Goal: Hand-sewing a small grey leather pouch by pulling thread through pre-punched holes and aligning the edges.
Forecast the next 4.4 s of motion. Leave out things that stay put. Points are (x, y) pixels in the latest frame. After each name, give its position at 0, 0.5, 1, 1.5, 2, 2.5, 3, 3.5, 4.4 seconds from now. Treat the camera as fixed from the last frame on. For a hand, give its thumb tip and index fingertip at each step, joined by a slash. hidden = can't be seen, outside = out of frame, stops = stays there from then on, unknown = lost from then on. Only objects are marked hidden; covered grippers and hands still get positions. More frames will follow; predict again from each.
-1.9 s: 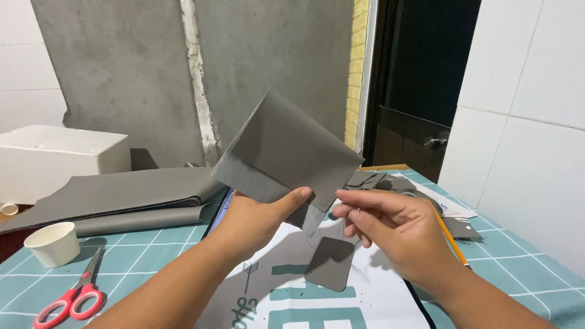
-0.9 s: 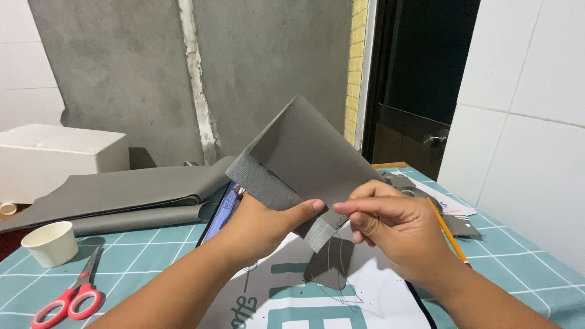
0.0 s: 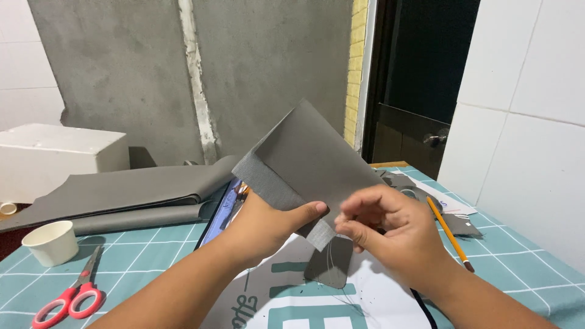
grey leather pouch: (305, 172) (302, 187) (312, 181) (326, 208) (320, 233) (318, 237) (313, 236) stops
sewing needle with thread: (335, 221) (343, 219) (359, 211) (354, 210) (350, 215) (350, 216) (376, 205) (353, 229) (352, 215)
left hand: (322, 203)/(314, 172) (322, 201)/(323, 186) (334, 228)/(242, 121) (331, 208)/(335, 201) (331, 218)/(327, 224) (333, 221)/(325, 229) (326, 209)/(331, 217) (333, 207)/(317, 229) (326, 207)/(322, 223)
right hand: (340, 229)/(339, 211) (345, 208)/(347, 210) (367, 186)/(361, 192) (358, 199)/(353, 202) (355, 209)/(351, 215) (355, 205)/(343, 211) (388, 171)/(384, 183) (371, 226)/(373, 233) (368, 218)/(371, 213)

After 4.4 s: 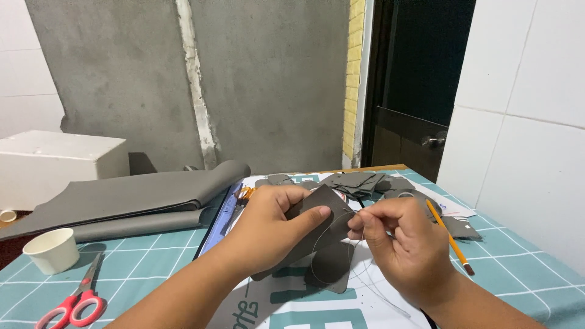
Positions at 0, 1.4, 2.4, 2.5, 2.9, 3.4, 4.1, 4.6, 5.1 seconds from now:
grey leather pouch: (309, 238) (323, 212) (319, 201) (319, 200) (305, 175) (289, 170) (275, 170) (279, 172) (279, 176)
sewing needle with thread: (351, 218) (353, 218) hidden hidden hidden hidden hidden (305, 211) (310, 208)
left hand: (325, 209)/(321, 225) (320, 207)/(329, 201) (311, 193)/(318, 195) (311, 189)/(316, 193) (300, 182)/(274, 141) (239, 146)/(274, 156) (307, 177)/(287, 166) (300, 186)/(296, 167) (307, 200)/(302, 179)
right hand: (367, 220)/(370, 215) (354, 231)/(362, 221) (387, 204)/(383, 177) (369, 191)/(360, 175) (351, 165)/(345, 157) (341, 181)/(334, 170) (328, 198)/(319, 172) (308, 215)/(308, 213) (314, 208)/(316, 214)

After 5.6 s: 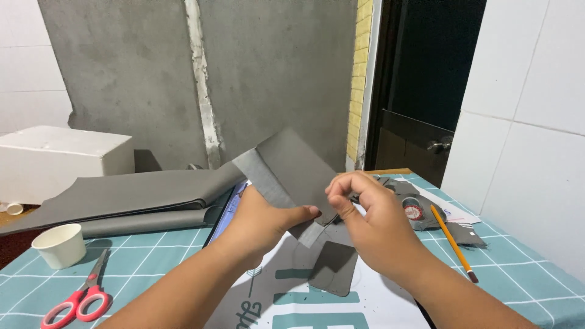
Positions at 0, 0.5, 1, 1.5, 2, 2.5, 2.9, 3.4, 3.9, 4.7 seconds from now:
grey leather pouch: (291, 183) (274, 176) (274, 174) (271, 170) (263, 177) (270, 185) (260, 173) (283, 163) (316, 164) (317, 166)
sewing needle with thread: (327, 199) (416, 156) (508, 135) (456, 142) (492, 137) (493, 135) (497, 137) (368, 175) hidden hidden
left hand: (317, 211)/(308, 193) (296, 200)/(286, 181) (295, 199)/(285, 181) (295, 192)/(272, 183) (283, 189)/(262, 184) (278, 185)/(276, 187) (277, 182)/(261, 178) (298, 191)/(282, 161) (333, 222)/(325, 201) (323, 248)/(324, 219)
right hand: (333, 192)/(334, 204) (441, 131)/(439, 140) (548, 93)/(550, 109) (481, 118)/(484, 130) (528, 106)/(515, 116) (521, 112)/(511, 116) (532, 109)/(521, 113) (381, 173)/(369, 184) (359, 190)/(351, 192) (367, 194)/(357, 194)

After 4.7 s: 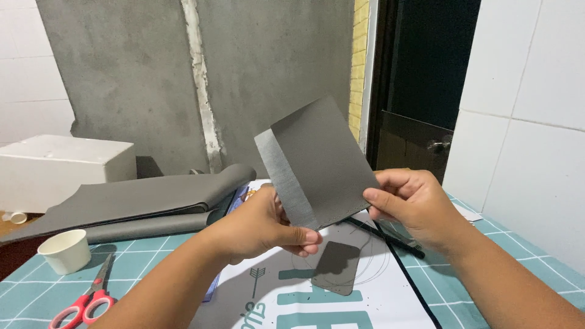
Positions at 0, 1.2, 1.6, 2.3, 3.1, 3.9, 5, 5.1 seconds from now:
grey leather pouch: (317, 166) (308, 186) (305, 187) (312, 189) (310, 179) (297, 179) (299, 181) (301, 181)
left hand: (324, 247)/(325, 219) (322, 212)/(316, 193) (329, 215)/(319, 186) (318, 199)/(314, 177) (321, 182)/(309, 172) (305, 178)/(288, 162) (297, 187)/(280, 172) (300, 188)/(299, 167)
right hand: (367, 193)/(357, 193) (360, 203)/(356, 217) (366, 198)/(362, 215) (358, 222)/(357, 230) (352, 224)/(352, 224) (370, 204)/(360, 208) (370, 208)/(366, 213) (365, 209)/(360, 212)

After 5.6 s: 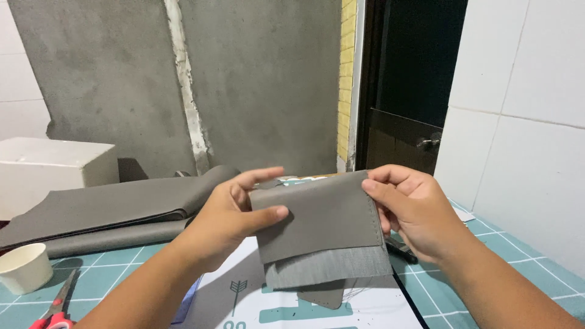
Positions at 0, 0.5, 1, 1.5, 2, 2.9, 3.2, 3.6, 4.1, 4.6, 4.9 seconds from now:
grey leather pouch: (320, 228) (306, 230) (313, 237) (312, 243) (309, 244) (337, 240) (335, 247) (336, 248) (337, 252) (328, 255) (328, 253)
left hand: (282, 208)/(282, 170) (275, 212)/(277, 173) (279, 218)/(289, 191) (280, 212)/(280, 223) (271, 207)/(280, 213) (299, 244)/(296, 245) (309, 218)/(324, 231) (309, 217)/(323, 226) (303, 204)/(315, 208) (312, 209)/(314, 189) (308, 199)/(313, 197)
right hand: (366, 182)/(363, 189) (364, 194)/(357, 199) (362, 194)/(358, 202) (362, 202)/(355, 207) (362, 205)/(350, 205) (363, 191)/(356, 192) (363, 194)/(363, 193) (365, 197)/(365, 195) (361, 196)/(363, 198) (352, 215)/(357, 202) (353, 205)/(353, 202)

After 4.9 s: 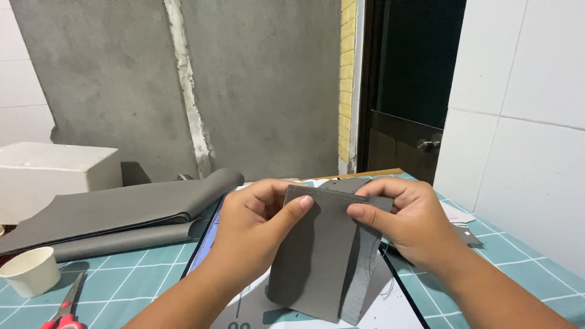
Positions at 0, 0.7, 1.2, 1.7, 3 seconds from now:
grey leather pouch: (327, 254) (335, 244) (344, 220) (340, 172) (345, 183)
left hand: (307, 201)/(312, 199) (303, 199)/(277, 228) (310, 217)/(291, 251) (315, 205)/(314, 213) (293, 208)/(293, 213)
right hand: (351, 207)/(352, 204) (346, 218)/(340, 197) (357, 196)/(350, 184) (354, 194)/(353, 190) (380, 169)/(383, 174)

